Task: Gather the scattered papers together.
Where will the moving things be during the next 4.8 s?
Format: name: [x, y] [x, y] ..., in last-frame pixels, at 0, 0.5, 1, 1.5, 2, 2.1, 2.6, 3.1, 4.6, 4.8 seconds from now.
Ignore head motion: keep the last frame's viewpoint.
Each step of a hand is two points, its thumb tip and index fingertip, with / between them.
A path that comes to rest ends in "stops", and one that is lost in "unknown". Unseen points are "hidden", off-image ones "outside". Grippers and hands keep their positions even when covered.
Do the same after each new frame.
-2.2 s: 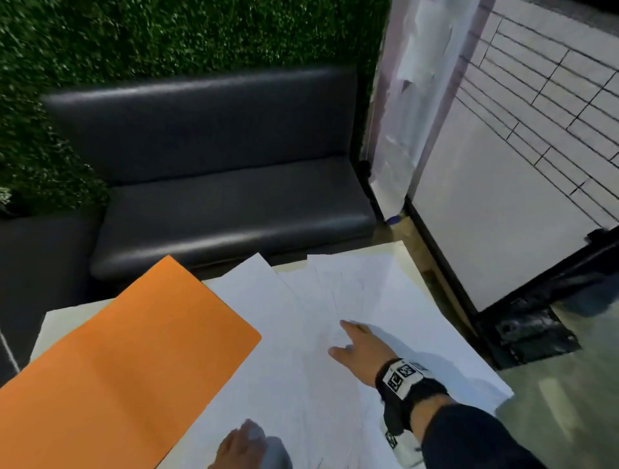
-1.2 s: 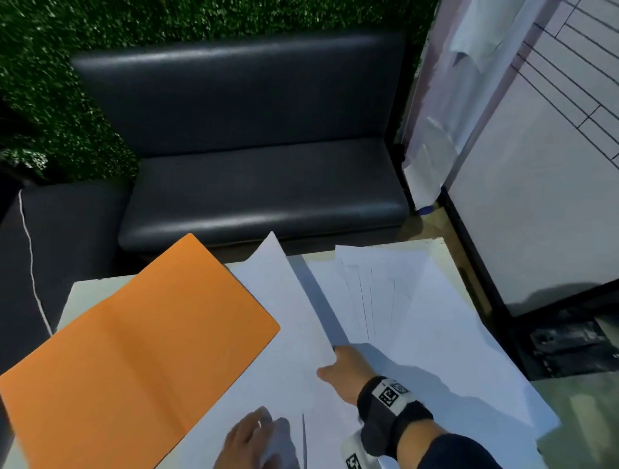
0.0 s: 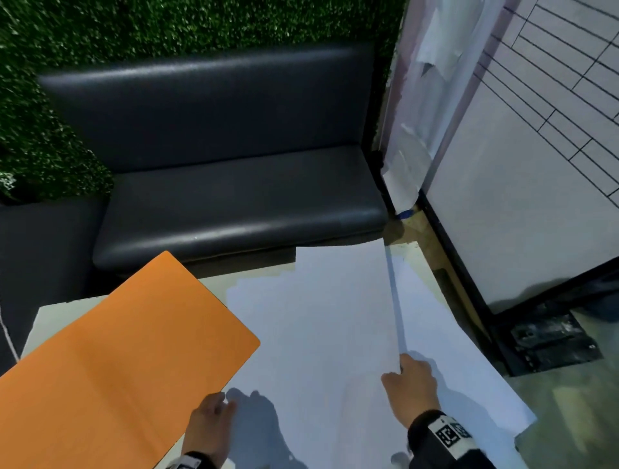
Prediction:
stack of white papers: [329, 358] [324, 350] [344, 352] [361, 364] [356, 365] [355, 368] [356, 366] [403, 367] [416, 368] [409, 367]
left hand: [235, 399]/[237, 395] [267, 390]/[271, 387] [249, 396]/[255, 395] [293, 398]/[294, 407] [285, 382]/[284, 380] [291, 384]/[289, 388] [303, 373]/[300, 351] [293, 338]/[285, 316] [283, 349]/[279, 351] [263, 358]/[265, 352]
right hand: [391, 377]/[389, 380] [349, 359]/[354, 357] [392, 377]/[388, 367] [405, 407]/[408, 401] [399, 390]/[400, 375] [399, 387]/[399, 369] [390, 386]/[389, 373] [485, 418]/[485, 415] [509, 435]/[513, 440] [518, 434]/[522, 441]

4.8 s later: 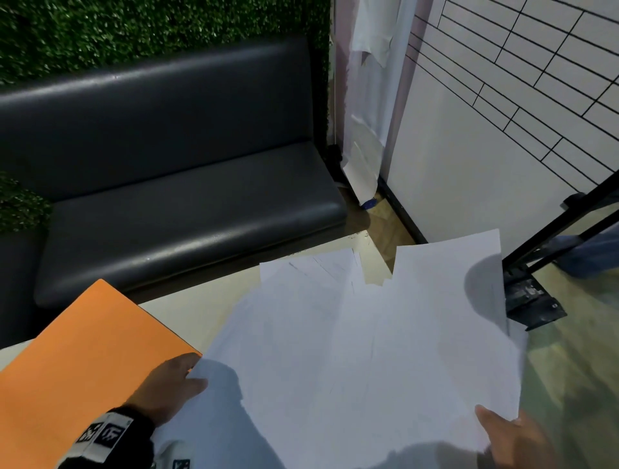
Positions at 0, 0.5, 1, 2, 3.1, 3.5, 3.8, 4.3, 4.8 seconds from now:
stack of white papers: [363, 363] [350, 371] [350, 374] [368, 377] [351, 369] [340, 367] [315, 360] [328, 376] [328, 374]
left hand: [207, 381]/[211, 373] [159, 428]/[163, 423] [191, 434]/[184, 419] [230, 429]/[195, 410] [253, 409]/[251, 401] [229, 407]/[231, 395] [188, 408]/[197, 389] [234, 436]/[236, 428] [220, 426]/[216, 413]
right hand: [475, 412]/[480, 419] [476, 408]/[484, 417] [472, 411]/[474, 422] [501, 417]/[509, 427] [442, 414]/[437, 412] [439, 410]/[434, 402] [436, 406]/[433, 401] [423, 407]/[418, 399] [433, 414]/[427, 408]

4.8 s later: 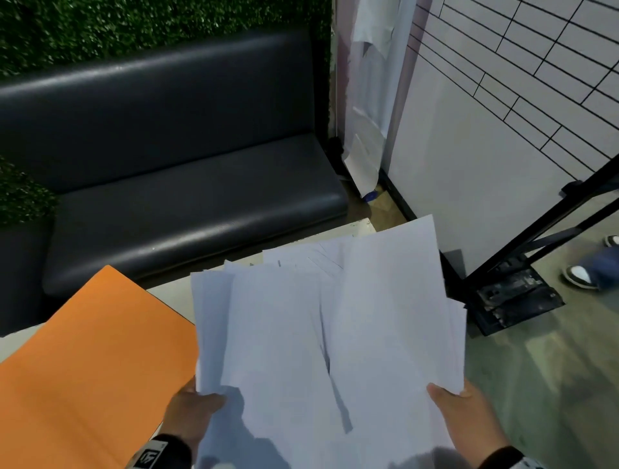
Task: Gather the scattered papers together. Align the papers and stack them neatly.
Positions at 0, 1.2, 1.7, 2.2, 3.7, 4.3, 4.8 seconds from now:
stack of white papers: [331, 353] [293, 343] [304, 335] [295, 336] [330, 348] [322, 334] [328, 337]
left hand: [228, 401]/[225, 389] [116, 385]/[104, 362] [242, 380]/[247, 360] [226, 378]/[226, 374] [228, 327]/[224, 334] [252, 326]/[218, 311] [316, 339]/[344, 304]
right hand: [432, 389]/[426, 384] [430, 386]/[423, 381] [406, 386]/[404, 382] [408, 384]/[401, 376] [419, 360]/[414, 365] [398, 358]/[434, 377] [403, 356]/[390, 356]

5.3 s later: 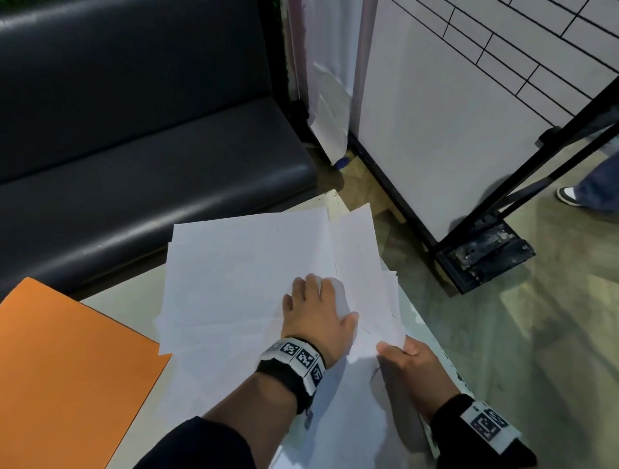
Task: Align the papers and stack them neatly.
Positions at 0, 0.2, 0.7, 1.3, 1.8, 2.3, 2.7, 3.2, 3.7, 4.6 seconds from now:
stack of white papers: [295, 329] [293, 327] [297, 323] [295, 322] [297, 332] [298, 343] [295, 349] [302, 350] [324, 334] [324, 339]
left hand: [350, 312]/[326, 279] [334, 317]/[327, 278] [269, 232]/[255, 199] [203, 254]/[200, 246] [211, 398]/[202, 402] [206, 363]/[210, 375] [193, 367]/[180, 365] [233, 356]/[227, 341] [221, 350]/[218, 363] [264, 339]/[255, 353]
right hand: [382, 346]/[383, 360] [380, 345]/[392, 360] [385, 348]/[397, 364] [387, 349]/[399, 367] [390, 357]/[401, 377] [382, 337]/[377, 347] [390, 333]/[377, 335] [356, 339]/[362, 326] [420, 360]/[415, 358] [416, 359]/[408, 349]

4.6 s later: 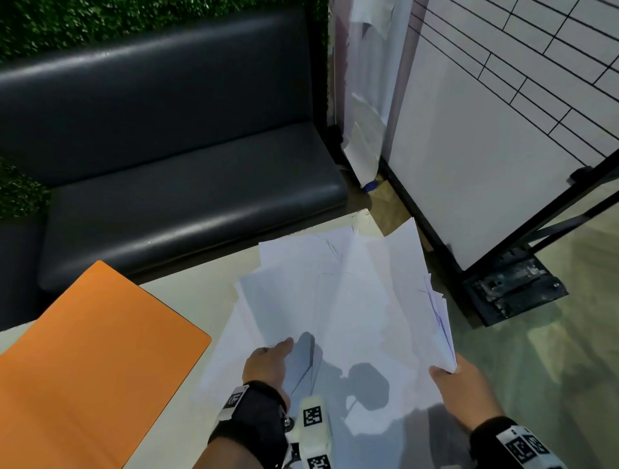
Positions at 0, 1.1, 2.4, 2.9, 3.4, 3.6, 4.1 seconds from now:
stack of white papers: [348, 343] [291, 334] [345, 344] [359, 342] hidden hidden hidden
left hand: [294, 336]/[284, 349] [168, 315]/[172, 308] [291, 341]/[292, 312] [274, 334]/[277, 319] unknown
right hand: [436, 372]/[428, 362] [411, 366]/[405, 356] [410, 329]/[405, 333] [413, 376]/[404, 372] unknown

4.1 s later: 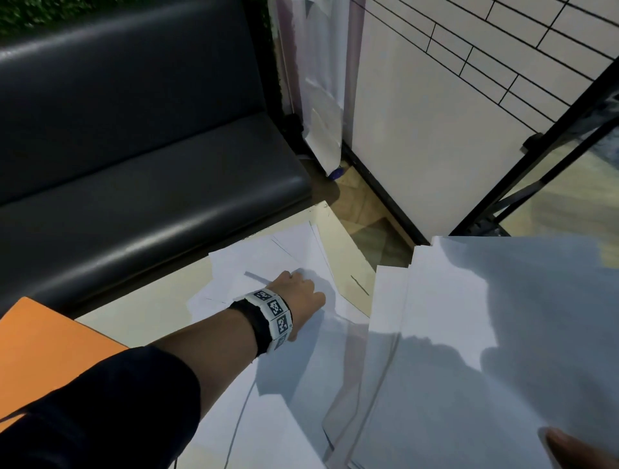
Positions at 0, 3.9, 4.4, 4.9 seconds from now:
stack of white papers: hidden [315, 382] [345, 367] hidden

